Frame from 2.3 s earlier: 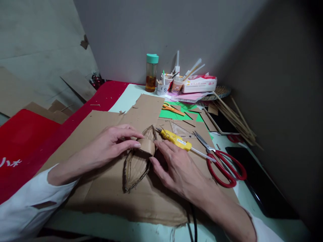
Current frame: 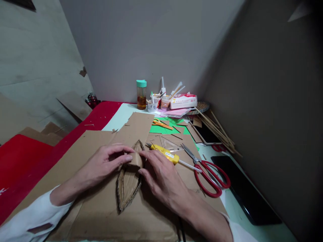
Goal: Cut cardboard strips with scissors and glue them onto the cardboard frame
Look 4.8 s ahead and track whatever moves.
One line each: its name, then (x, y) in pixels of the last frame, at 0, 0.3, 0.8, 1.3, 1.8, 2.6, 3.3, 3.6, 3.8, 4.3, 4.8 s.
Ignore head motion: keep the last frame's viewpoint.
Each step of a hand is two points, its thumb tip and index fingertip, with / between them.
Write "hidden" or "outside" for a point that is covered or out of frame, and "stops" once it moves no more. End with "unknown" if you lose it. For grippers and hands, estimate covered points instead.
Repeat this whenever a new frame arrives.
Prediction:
boat-shaped cardboard frame: (130, 177) (129, 175) (130, 172) (129, 173) (128, 183) (130, 188) (131, 194) (130, 189) (131, 180) (131, 163) (132, 159)
curved thin cardboard strip: (135, 159) (134, 158) (135, 154) (137, 155) (136, 164) (136, 167) (135, 173) (138, 172) (139, 169) (138, 154) (146, 157)
left hand: (134, 154)/(136, 155) (131, 153)/(134, 154) (120, 136)/(136, 138) (126, 146)/(138, 138) (134, 151)/(145, 147) (137, 154)/(154, 162) (136, 158)/(145, 160) (133, 158)/(140, 154) (131, 150)/(146, 149) (124, 143)/(131, 131) (134, 163)/(135, 142)
right hand: (142, 169)/(137, 157) (142, 168)/(138, 155) (147, 164)/(146, 149) (148, 165)/(143, 148) (136, 172)/(136, 157) (140, 170)/(133, 156) (142, 168)/(135, 172) (136, 185)/(135, 158) (145, 176)/(147, 144) (148, 162)/(147, 150) (147, 164)/(147, 147)

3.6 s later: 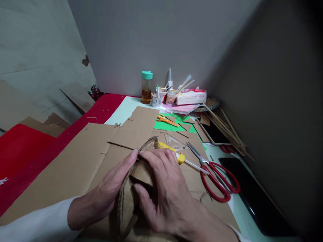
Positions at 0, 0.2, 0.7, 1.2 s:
boat-shaped cardboard frame: (133, 190) (134, 179) (134, 161) (136, 157)
curved thin cardboard strip: (142, 172) (143, 168) (142, 151) (151, 156)
left hand: (137, 156)/(144, 151) (135, 147)/(151, 146) (127, 139)/(135, 126) (139, 162)/(139, 139)
right hand: (140, 186)/(139, 157) (150, 178)/(154, 143) (153, 161)/(152, 148) (152, 164)/(152, 145)

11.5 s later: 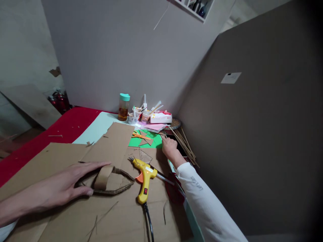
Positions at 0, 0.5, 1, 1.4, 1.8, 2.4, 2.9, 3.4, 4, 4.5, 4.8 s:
curved thin cardboard strip: (103, 177) (103, 177) (103, 177) (103, 177) (103, 177) (103, 177) (103, 177) (103, 177) (101, 166) (116, 174) (122, 172)
flat rectangular cardboard piece: hidden (164, 139) (165, 140) (161, 142) (152, 153) (122, 167) (123, 168) (133, 170) (140, 170) (132, 178) (138, 173)
left hand: (92, 185)/(108, 162) (92, 185)/(109, 163) (91, 185)/(109, 162) (91, 185)/(109, 163) (93, 173)/(106, 152) (102, 155)/(103, 149) (100, 150)/(103, 147) (105, 160)/(97, 170) (103, 163)/(103, 165) (116, 173)/(117, 173) (116, 178)/(115, 175)

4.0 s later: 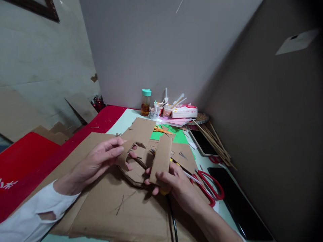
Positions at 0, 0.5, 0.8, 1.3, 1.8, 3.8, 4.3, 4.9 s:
curved thin cardboard strip: (127, 152) (139, 161) (144, 159) (147, 162) (148, 164) hidden (145, 157) (141, 150)
flat rectangular cardboard piece: (161, 160) (153, 166) (158, 163) (163, 164) (162, 166) (159, 166) (168, 159) (203, 148)
left hand: (128, 148)/(128, 150) (139, 159)/(140, 159) (139, 163)/(138, 160) (147, 166)/(148, 165) (147, 166)/(149, 154) unknown
right hand: (155, 174)/(149, 168) (145, 184)/(143, 163) (150, 178)/(151, 153) (154, 174)/(149, 160) (153, 174)/(152, 165) (154, 169)/(148, 159) (168, 155)/(164, 149) (201, 140)/(207, 133)

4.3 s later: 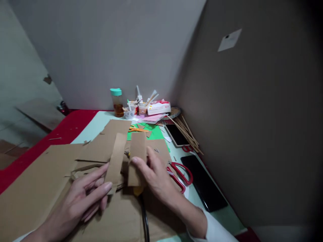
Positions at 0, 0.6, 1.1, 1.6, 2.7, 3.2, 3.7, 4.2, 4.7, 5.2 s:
curved thin cardboard strip: (116, 161) (108, 156) (115, 157) (106, 166) (88, 160) (96, 155) (93, 153) (97, 153) stops
flat rectangular cardboard piece: (137, 159) (174, 140) (175, 145) stops
red-handled scissors: (176, 173) (176, 173) (176, 173) (176, 173) (179, 170) (163, 183) (129, 194) (133, 190) (134, 190) (132, 193)
left hand: (111, 180)/(113, 164) (101, 175)/(105, 155) (115, 175)/(117, 154) (114, 172)/(120, 165) (93, 159)/(101, 150) (100, 154)/(109, 141) (100, 153)/(107, 142) (104, 154)/(108, 142) (105, 155)/(106, 146) (106, 157)/(106, 150)
right hand: (133, 156)/(132, 150) (171, 134)/(176, 126) (116, 176)/(117, 182) (116, 190)/(123, 194) (183, 178)/(183, 171) (155, 201)/(154, 169) (110, 215)/(122, 189) (122, 200)/(123, 186) (127, 195)/(125, 200) (121, 197)/(124, 199)

